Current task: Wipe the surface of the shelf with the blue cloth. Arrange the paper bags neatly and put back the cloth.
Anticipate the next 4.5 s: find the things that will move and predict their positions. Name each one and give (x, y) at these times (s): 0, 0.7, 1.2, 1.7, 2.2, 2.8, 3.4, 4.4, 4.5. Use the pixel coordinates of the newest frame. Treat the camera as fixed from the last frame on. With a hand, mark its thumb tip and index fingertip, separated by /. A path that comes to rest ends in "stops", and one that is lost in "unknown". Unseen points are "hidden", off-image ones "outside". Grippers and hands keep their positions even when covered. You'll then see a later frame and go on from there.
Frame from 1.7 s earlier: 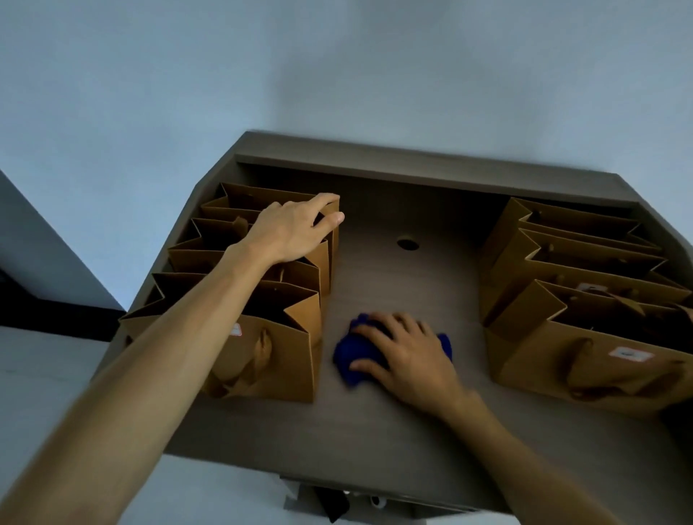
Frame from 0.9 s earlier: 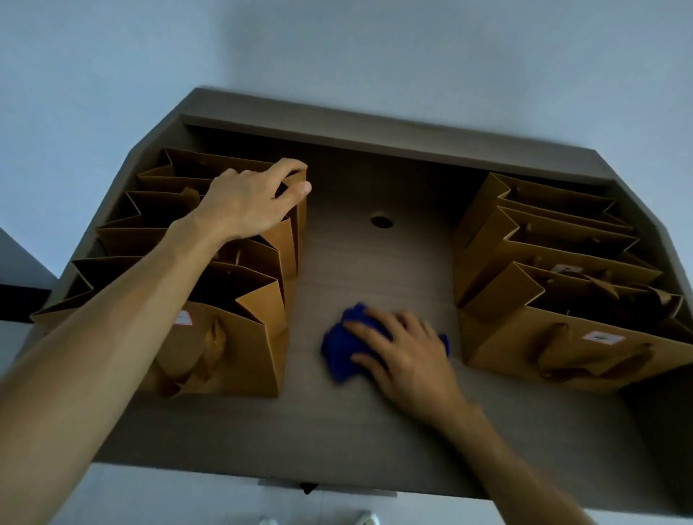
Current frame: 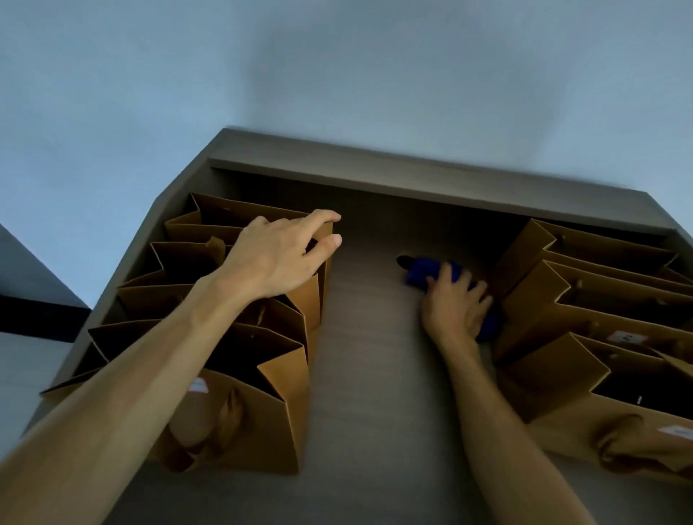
blue cloth: (449, 292) (377, 275) (386, 374) (375, 370) (358, 502) (383, 498) outside outside outside
brown paper bag labeled 2: (206, 288) (206, 288) (206, 288) (206, 288) (206, 288) (206, 288) (206, 288) (219, 287) (226, 284)
brown paper bag labeled 3: (244, 221) (244, 221) (244, 221) (244, 221) (244, 221) (244, 221) (244, 221) (258, 236) (263, 234)
left hand: (340, 231)/(340, 207) (336, 233)/(338, 209) (335, 232)/(336, 210) (333, 231)/(333, 209) (334, 231)/(333, 209) (336, 233)/(335, 210) (306, 218)/(311, 211) (221, 260)/(240, 255) (225, 259)/(244, 252)
right hand: (434, 280)/(447, 270) (347, 270)/(355, 251) (359, 391)/(357, 355) (348, 395)/(349, 357) outside/(320, 513) outside/(343, 517) outside/(368, 483) (264, 319)/(246, 298) (271, 311)/(252, 296)

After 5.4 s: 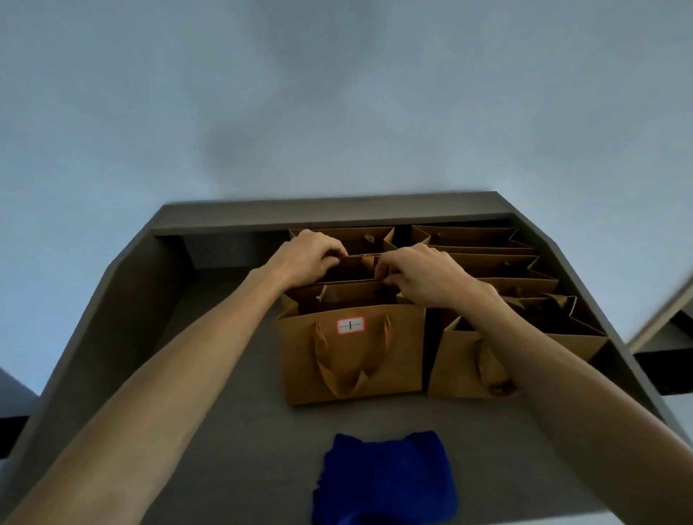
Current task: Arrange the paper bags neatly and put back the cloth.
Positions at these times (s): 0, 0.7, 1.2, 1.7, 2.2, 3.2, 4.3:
blue cloth: (387, 481) (387, 481) (400, 479) (265, 470) (222, 363) (222, 379) (191, 351)
brown paper bag labeled 2: (352, 274) (342, 285) stops
left hand: (338, 259)/(348, 255) (304, 320)/(315, 307) (413, 519)/(434, 462) (268, 493)/(285, 442) (241, 361)/(232, 332) (235, 387)/(233, 353) (210, 354)/(198, 324)
right hand: (388, 278)/(374, 270) (335, 257)/(329, 249) (272, 259)/(276, 242) (258, 273)/(270, 250) (260, 276)/(267, 260) (259, 280)/(268, 274) (255, 282)/(263, 281)

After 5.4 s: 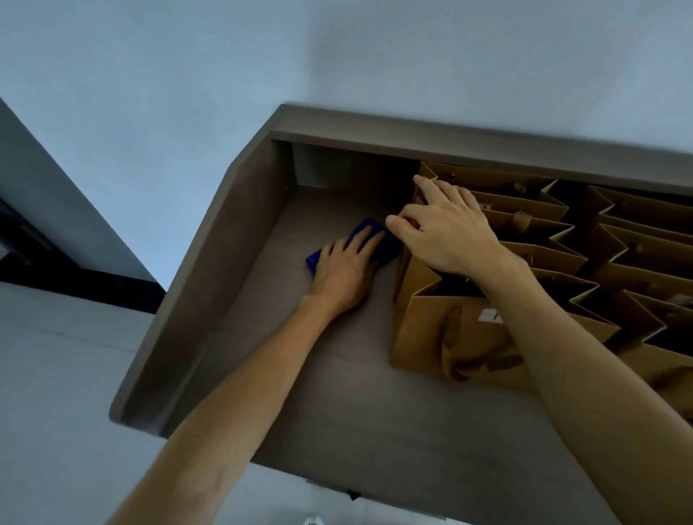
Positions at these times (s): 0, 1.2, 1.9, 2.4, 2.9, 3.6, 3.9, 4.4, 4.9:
blue cloth: (354, 249) (401, 434) (447, 434) stops
brown paper bag labeled 2: (504, 244) (504, 244) (504, 244) (501, 235) (497, 238) (501, 241) (491, 249) (488, 237) (481, 238)
left hand: (375, 262)/(376, 229) (419, 478)/(453, 439) (495, 300)/(511, 276) (474, 230)/(489, 220) (480, 213)/(484, 210) (490, 226)/(499, 225) (470, 189)/(477, 184) (484, 192)/(477, 193) (474, 209)/(480, 205)
right hand: (389, 214)/(394, 214) (439, 192)/(432, 187) (550, 277)/(537, 268) (525, 280)/(521, 269) (533, 316)/(524, 300) (534, 267)/(523, 249) (537, 277)/(523, 268) (536, 259)/(524, 251) (536, 263)/(522, 257)

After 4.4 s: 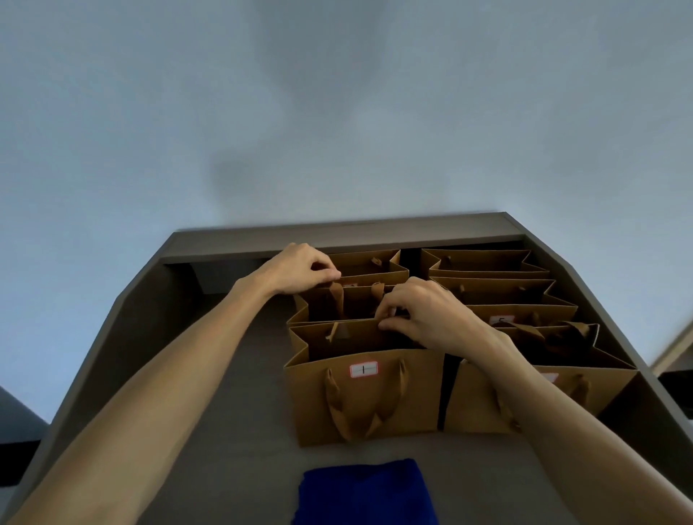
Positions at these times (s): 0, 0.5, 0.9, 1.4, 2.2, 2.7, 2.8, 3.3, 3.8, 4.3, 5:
brown paper bag labeled 1: (366, 381) (368, 385) (352, 387) (223, 398) (190, 400) stops
brown paper bag labeled 2: (352, 307) (353, 308) (340, 308) (218, 317) (201, 324) stops
brown paper bag labeled 3: (353, 270) (355, 271) (342, 270) (232, 279) (212, 282) stops
brown paper bag labeled 4: (539, 380) (539, 380) (539, 380) (539, 380) (539, 380) (539, 380) (539, 380) (525, 384) (530, 391) stops
left hand: (340, 273)/(339, 274) (334, 288)/(341, 283) (316, 289)/(324, 283) (195, 301)/(205, 293) (243, 284)/(251, 273) (465, 316)/(472, 308) (498, 325)/(505, 316) (509, 325)/(521, 321) (488, 282)/(488, 278) (503, 308)/(504, 305) (465, 260)/(468, 257)
right hand: (380, 318)/(373, 313) (382, 320)/(373, 318) (363, 320)/(354, 319) (232, 331)/(226, 329) (290, 323)/(283, 314) (533, 346)/(524, 341) (551, 363)/(543, 359) (539, 342)/(535, 336) (549, 358)/(543, 351) (536, 325)/(527, 298) (541, 333)/(526, 328)

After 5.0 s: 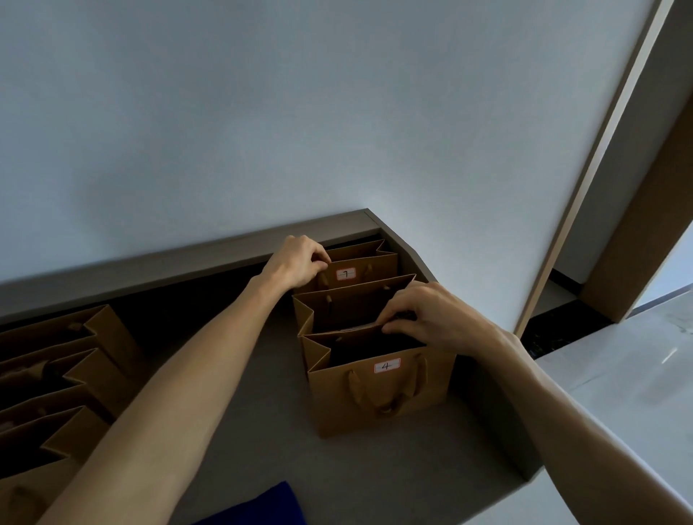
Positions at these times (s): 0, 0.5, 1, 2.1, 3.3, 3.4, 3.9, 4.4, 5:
blue cloth: (265, 512) (265, 512) (265, 512) (265, 512) outside outside (251, 519) (206, 290) (209, 249)
brown paper bag labeled 4: (381, 377) (382, 372) (374, 377) (214, 426) stops
brown paper bag labeled 5: (357, 308) (356, 305) (346, 306) (184, 348) stops
brown paper bag labeled 7: (346, 271) (352, 269) (341, 270) (190, 303) (183, 303) stops
left hand: (325, 263)/(329, 259) (336, 279)/(338, 278) (325, 294)/(331, 287) (158, 339)/(166, 323) outside outside outside/(187, 514) (147, 326)/(156, 268) (172, 262)/(184, 229)
right hand: (384, 322)/(373, 320) (378, 313)/(369, 312) (369, 316)/(359, 314) (198, 362)/(191, 360) outside outside outside/(211, 495) (215, 300)/(181, 265) (217, 250)/(202, 225)

